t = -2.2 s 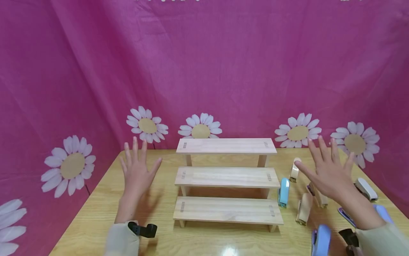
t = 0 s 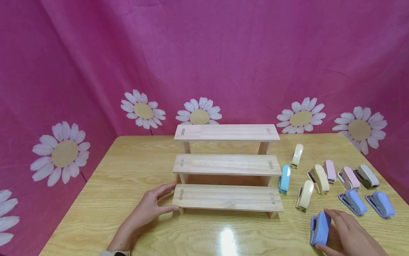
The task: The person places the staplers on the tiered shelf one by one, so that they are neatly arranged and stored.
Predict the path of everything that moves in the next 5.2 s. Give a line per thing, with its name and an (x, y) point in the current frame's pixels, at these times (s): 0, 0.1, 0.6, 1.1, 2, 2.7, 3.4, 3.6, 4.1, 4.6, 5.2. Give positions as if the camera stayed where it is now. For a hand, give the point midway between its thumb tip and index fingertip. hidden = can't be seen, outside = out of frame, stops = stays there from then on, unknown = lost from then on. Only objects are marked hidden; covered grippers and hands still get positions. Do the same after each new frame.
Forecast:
periwinkle blue stapler: (321, 228) (321, 228) (319, 221) (315, 202) (268, 149) (219, 125) (200, 124) (198, 124) stops
right hand: (316, 225) (315, 225) (316, 218) (316, 200) (270, 146) (222, 125) (201, 122) (199, 122) (196, 122) (218, 122) (275, 146)

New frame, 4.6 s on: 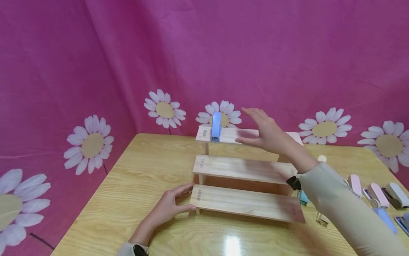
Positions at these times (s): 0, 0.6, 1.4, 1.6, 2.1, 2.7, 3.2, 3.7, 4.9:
cream stapler: (322, 219) (322, 219) (328, 207) (328, 207) (339, 198) (330, 163) (291, 135) (256, 129) (237, 127)
right hand: (241, 125) (299, 154) (325, 203) (324, 204) (335, 197) (333, 159) (294, 133) (259, 128) (239, 127)

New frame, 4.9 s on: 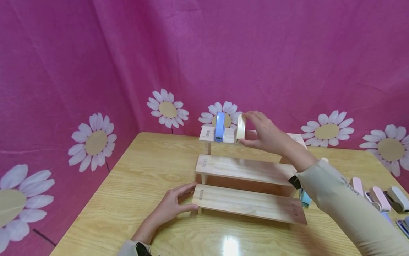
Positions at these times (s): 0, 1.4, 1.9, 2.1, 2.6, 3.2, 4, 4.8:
turquoise stapler: (305, 199) (305, 199) (305, 199) (307, 191) (308, 189) (316, 178) (322, 146) (275, 131)
right hand: (242, 128) (313, 165) (305, 182) (305, 186) (305, 186) (316, 176) (321, 144) (278, 130)

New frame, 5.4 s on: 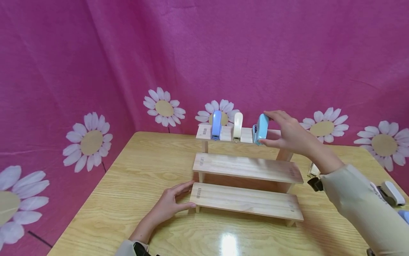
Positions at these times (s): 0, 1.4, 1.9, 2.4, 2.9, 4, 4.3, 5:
beige stapler: (341, 185) (341, 185) (341, 185) (340, 190) (340, 189) (338, 163) (326, 147) (292, 132)
right hand: (262, 127) (311, 150) (332, 174) (338, 187) (335, 190) (339, 164) (328, 149) (296, 133)

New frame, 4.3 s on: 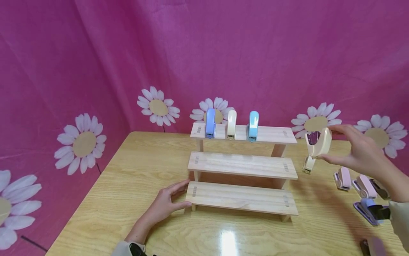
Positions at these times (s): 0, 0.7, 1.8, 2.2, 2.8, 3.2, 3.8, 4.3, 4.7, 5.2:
beige stapler: (319, 143) (286, 129) (276, 127) stops
cream stapler: (309, 164) (309, 164) (309, 164) (309, 164) (309, 164) (309, 164) (309, 160) (312, 158) (318, 152) (316, 144)
right hand: (321, 145) (289, 129) (277, 128) (294, 127) (307, 146) (308, 154) (308, 160) (312, 159) (318, 152) (318, 144)

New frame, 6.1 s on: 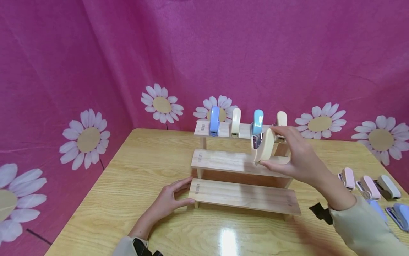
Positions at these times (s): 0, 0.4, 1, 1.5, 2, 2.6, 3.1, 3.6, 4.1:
cream stapler: (264, 147) (235, 149) (216, 154) (213, 154) stops
right hand: (266, 144) (237, 148) (218, 152) (215, 150) (213, 151) (217, 152) (263, 153) (312, 172) (352, 208)

